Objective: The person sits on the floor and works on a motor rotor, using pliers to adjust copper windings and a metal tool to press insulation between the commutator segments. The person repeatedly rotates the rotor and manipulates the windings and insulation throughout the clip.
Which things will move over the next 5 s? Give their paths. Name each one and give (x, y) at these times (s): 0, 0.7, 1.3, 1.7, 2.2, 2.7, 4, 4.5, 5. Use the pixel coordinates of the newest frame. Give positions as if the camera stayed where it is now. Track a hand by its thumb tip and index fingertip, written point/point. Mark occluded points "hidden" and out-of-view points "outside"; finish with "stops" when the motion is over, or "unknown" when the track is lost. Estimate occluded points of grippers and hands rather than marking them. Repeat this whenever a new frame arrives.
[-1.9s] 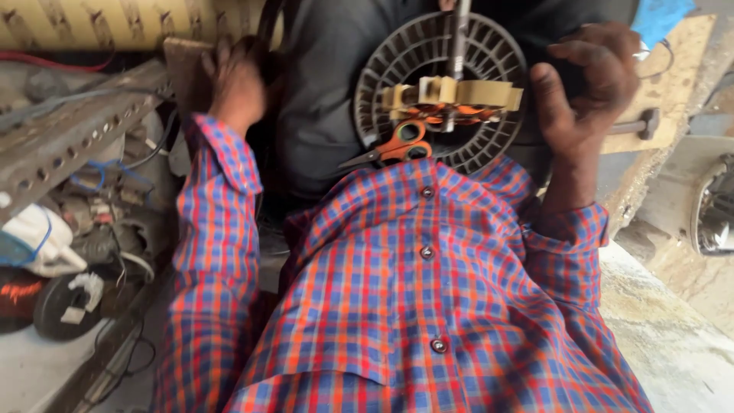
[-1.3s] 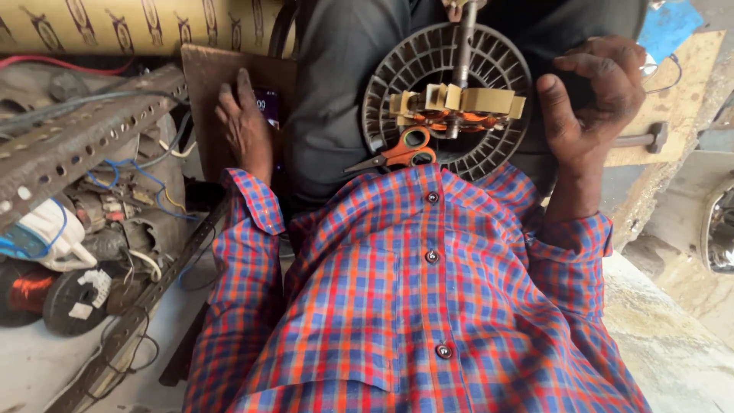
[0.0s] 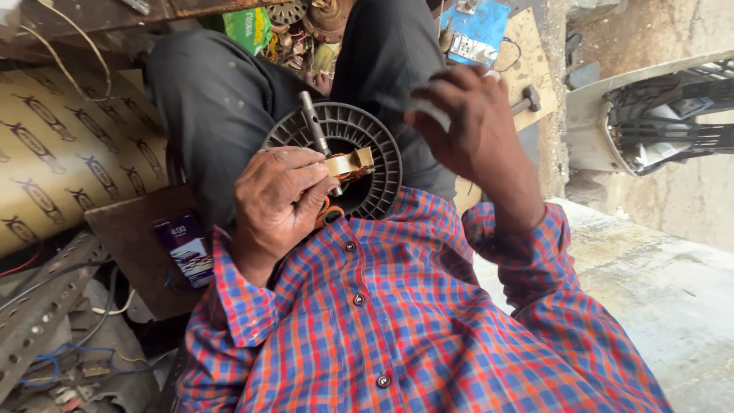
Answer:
motor rotor with copper windings and steel shaft: (335, 168) (331, 166) (318, 174) (321, 165) (328, 158) (412, 165) (402, 160) (409, 160) (321, 160)
left hand: (338, 179)/(320, 170) (333, 186)/(343, 167) (323, 133)/(319, 125) (340, 185)/(334, 176) (321, 176)/(295, 131) (407, 153)/(395, 97) (381, 157)/(377, 122) (385, 150)/(382, 114) (303, 184)/(282, 151)
right hand: (408, 118)/(412, 97) (420, 197)/(411, 183) (327, 152)/(330, 122) (375, 143)/(370, 135) (361, 71)/(360, 87) (459, 134)/(426, 138) (451, 158)/(435, 135) (452, 163)/(444, 138) (340, 179)/(324, 143)

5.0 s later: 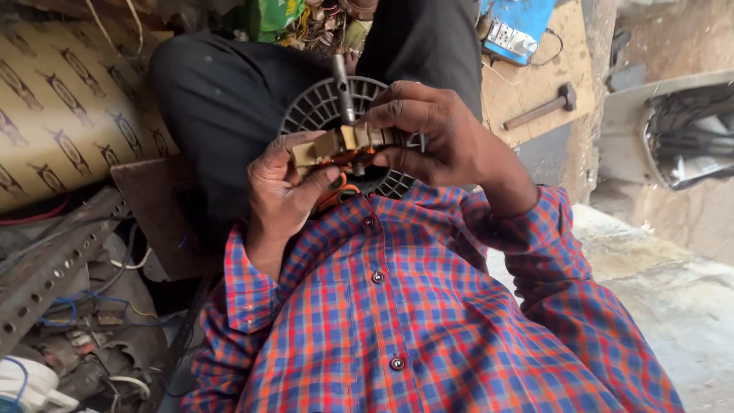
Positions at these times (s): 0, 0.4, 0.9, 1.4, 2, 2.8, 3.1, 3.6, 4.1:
left hand: (336, 165)/(320, 129) (337, 160)/(326, 130) (333, 160)/(320, 125) (374, 158)/(366, 158) (350, 146)/(355, 133) (369, 160)/(364, 154) (375, 124)/(375, 111) (360, 97)/(355, 94) (360, 165)/(357, 160)
right hand: (376, 164)/(367, 124) (386, 160)/(385, 125) (405, 109)/(406, 96) (421, 59)/(423, 63) (425, 170)/(440, 162) (403, 74)/(399, 69) (383, 146)/(376, 141) (404, 17)/(414, 13) (402, 88)/(405, 80)

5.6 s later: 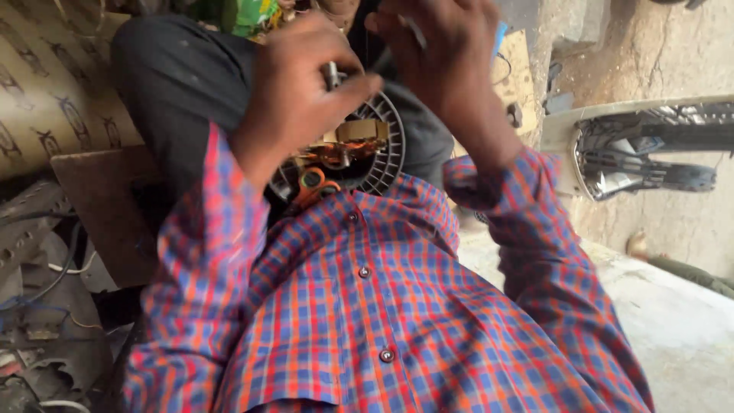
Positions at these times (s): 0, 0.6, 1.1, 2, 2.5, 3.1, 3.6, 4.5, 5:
left hand: (369, 80)/(350, 70) (356, 87)/(343, 79) (344, 163)/(338, 158) (370, 101)/(360, 84) (326, 105)/(327, 98) (334, 151)/(340, 154) (358, 147)/(362, 135) (321, 74)/(321, 66) (342, 105)/(349, 97)
right hand: (387, 41)/(396, 41) (379, 65)/(383, 60) (379, 77)/(387, 72) (385, 79)/(385, 73) (391, 41)/(387, 39) (375, 56)/(383, 49) (409, 124)/(410, 114) (397, 26)/(404, 18) (405, 207)/(392, 193)

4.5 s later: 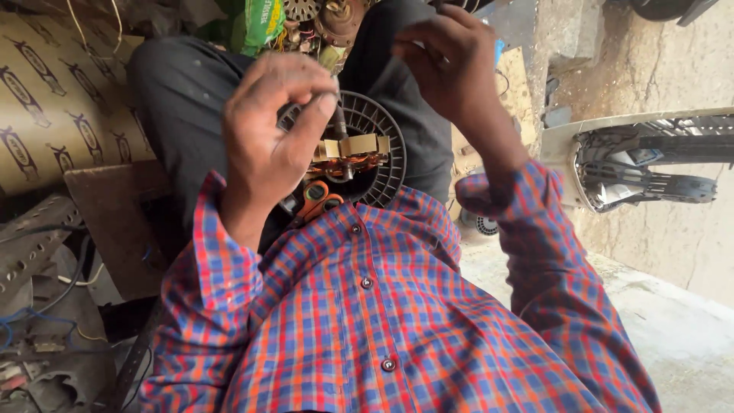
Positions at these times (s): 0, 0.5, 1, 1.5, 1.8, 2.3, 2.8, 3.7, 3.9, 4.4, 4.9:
left hand: (326, 93)/(325, 85) (345, 122)/(352, 114) (358, 122)/(353, 113) (341, 117)/(337, 111) (345, 104)/(347, 96) (368, 114)/(354, 99) (321, 112)/(319, 109) (349, 129)/(350, 119) (351, 154)/(351, 140) (351, 126)/(350, 116) (331, 97)/(326, 92)
right hand: (396, 46)/(404, 39) (407, 219)/(393, 205) (385, 128)/(391, 124) (382, 63)/(387, 67) (384, 208)/(375, 201) (382, 118)/(375, 108) (390, 53)/(385, 57) (363, 160)/(370, 156) (469, 267)/(440, 231) (369, 162)/(370, 158) (356, 41)/(359, 40)

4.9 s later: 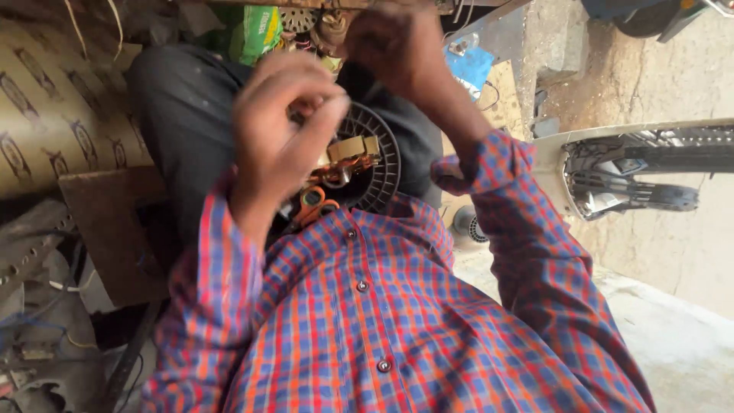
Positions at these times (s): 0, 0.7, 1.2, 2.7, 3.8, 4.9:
left hand: (328, 105)/(323, 100) (339, 107)/(330, 104) (340, 184)/(334, 179) (320, 158)/(322, 151) (333, 130)/(336, 119) (300, 105)/(296, 87)
right hand: (352, 53)/(355, 52) (364, 66)/(364, 65) (356, 107)/(354, 105) (352, 76)/(354, 70) (352, 214)/(342, 199) (359, 66)/(358, 60)

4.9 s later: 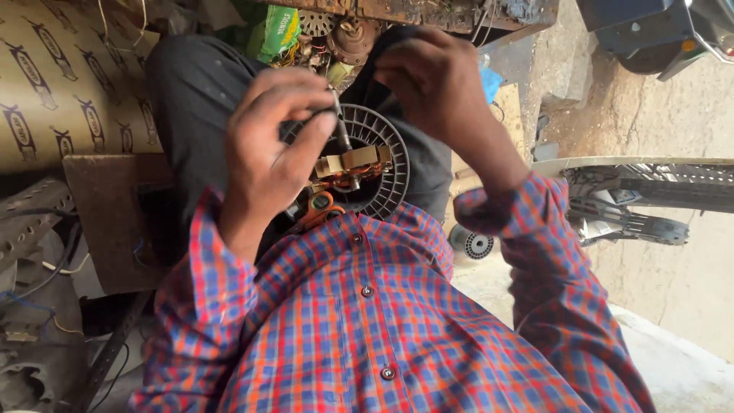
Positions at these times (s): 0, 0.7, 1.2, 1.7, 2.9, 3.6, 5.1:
left hand: (327, 110)/(326, 92) (355, 191)/(360, 180) (363, 138)/(364, 128) (365, 156)/(352, 146) (358, 183)/(359, 171) stops
right hand: (385, 77)/(385, 71) (404, 188)/(399, 177) (363, 174)/(366, 173) (374, 64)/(373, 61) (403, 134)/(401, 132) (399, 143)/(402, 132) (392, 135)/(388, 132)

